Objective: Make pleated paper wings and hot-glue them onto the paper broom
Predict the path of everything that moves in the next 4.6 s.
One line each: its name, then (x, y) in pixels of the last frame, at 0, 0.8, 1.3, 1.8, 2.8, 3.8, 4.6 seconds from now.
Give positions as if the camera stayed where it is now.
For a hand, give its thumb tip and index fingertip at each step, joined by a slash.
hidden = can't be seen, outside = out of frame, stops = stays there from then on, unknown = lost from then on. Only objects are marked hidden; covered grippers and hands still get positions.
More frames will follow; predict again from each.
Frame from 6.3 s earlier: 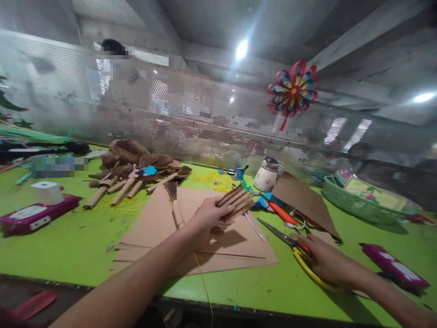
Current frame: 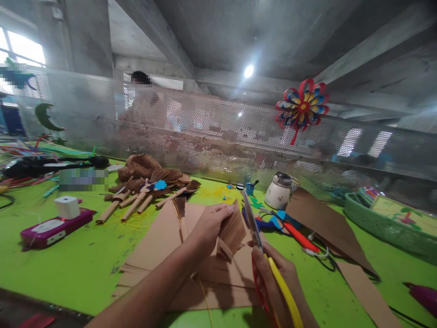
red and yellow scissors: hidden (325, 278) (341, 288) stops
pleated brown paper piece: (233, 228) (226, 209) (213, 200) (221, 207) (242, 226) (253, 235) (256, 237)
brown paper offcut: hidden (236, 250) (227, 248) (211, 236) hidden hidden hidden
left hand: (237, 208)/(236, 219) (232, 212)/(235, 205) (217, 202)/(214, 190) unknown

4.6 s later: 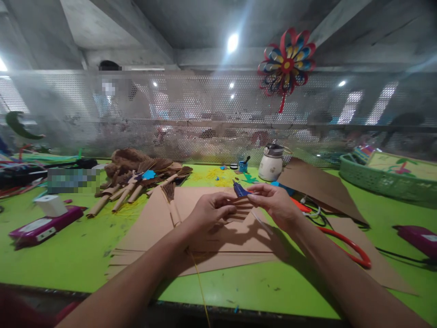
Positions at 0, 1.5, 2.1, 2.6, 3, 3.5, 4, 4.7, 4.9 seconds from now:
pleated brown paper piece: (240, 207) (237, 207) (230, 222) (233, 223) (233, 227) (231, 231) (237, 229) (234, 208) (235, 207)
left hand: (235, 209)/(239, 202) (236, 207)/(242, 208) (234, 214)/(234, 222) (230, 217)/(231, 223) (235, 232)/(230, 231) (226, 224)/(223, 229) (236, 223)/(232, 231) (230, 205)/(228, 214) (232, 210)/(240, 213)
right hand: (249, 198)/(247, 191) (241, 206)/(241, 204) (234, 212)/(235, 216) (240, 213)/(242, 220) (243, 220)/(238, 224) (239, 218)/(242, 229) (239, 223)/(247, 235) (241, 200)/(242, 211) (236, 208)/(238, 218)

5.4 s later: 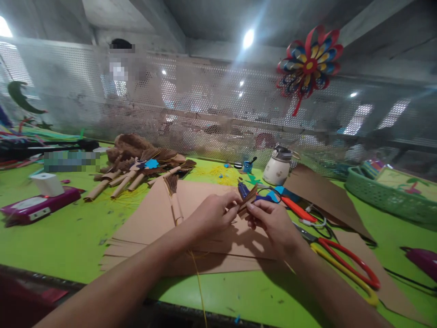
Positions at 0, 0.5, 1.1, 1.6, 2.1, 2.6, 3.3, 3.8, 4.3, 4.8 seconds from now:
pleated brown paper piece: (247, 202) (245, 201) (245, 211) (245, 214) (243, 206) (245, 204) (248, 199) (252, 201) (251, 203) (252, 207)
left hand: (240, 209)/(243, 210) (239, 208)/(241, 211) (244, 212)/(245, 219) (246, 214)/(243, 224) (241, 213)/(245, 220) (246, 212)/(249, 218) (245, 213)/(251, 217) (249, 213)/(254, 220) (251, 213)/(247, 222) (251, 214)/(248, 221)
right hand: (247, 205)/(246, 214) (245, 207)/(242, 210) (250, 205)/(247, 209) (253, 200)/(248, 207) (245, 208)/(247, 217) (246, 205)/(249, 218) (244, 207)/(248, 217) (247, 207)/(251, 211) (248, 205)/(249, 209) (258, 198)/(261, 199)

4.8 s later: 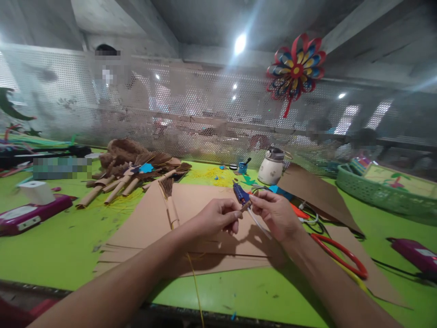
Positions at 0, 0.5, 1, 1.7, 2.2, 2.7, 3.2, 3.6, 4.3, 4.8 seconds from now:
pleated brown paper piece: (246, 206) (244, 200) (247, 196) (237, 195) (243, 197) (247, 197) (243, 200) (237, 205) (236, 207) (242, 197)
left hand: (245, 213)/(242, 220) (242, 207)/(241, 216) (242, 207)/(247, 219) (239, 208)/(241, 211) (239, 210)/(241, 208) (241, 211)/(241, 220) (238, 214)/(236, 218) (234, 215)/(232, 218) (231, 208)/(230, 210) (229, 198)/(227, 206)
right hand: (251, 197)/(254, 198) (258, 188)/(253, 196) (243, 204)/(243, 208) (245, 199)/(243, 208) (237, 207)/(239, 211) (241, 204)/(245, 211) (237, 210)/(240, 213) (239, 214)/(235, 216) (238, 217)/(229, 216) (239, 206)/(239, 209)

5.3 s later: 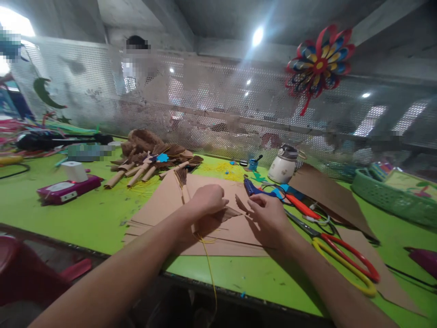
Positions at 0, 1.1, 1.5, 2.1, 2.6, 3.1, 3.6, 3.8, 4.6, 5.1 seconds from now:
pleated brown paper piece: (227, 213) (240, 208) (242, 210) (246, 206) (251, 204) (247, 204) (249, 208) (249, 203) (248, 208) (248, 209)
left hand: (230, 201)/(224, 203) (244, 208)/(237, 206) (248, 211)/(246, 199) (250, 202)/(251, 196) (249, 196)/(250, 192) (244, 194)/(248, 191) (245, 200)/(246, 204) (245, 197)/(244, 204) (250, 200)/(252, 205) (252, 202)/(254, 207)

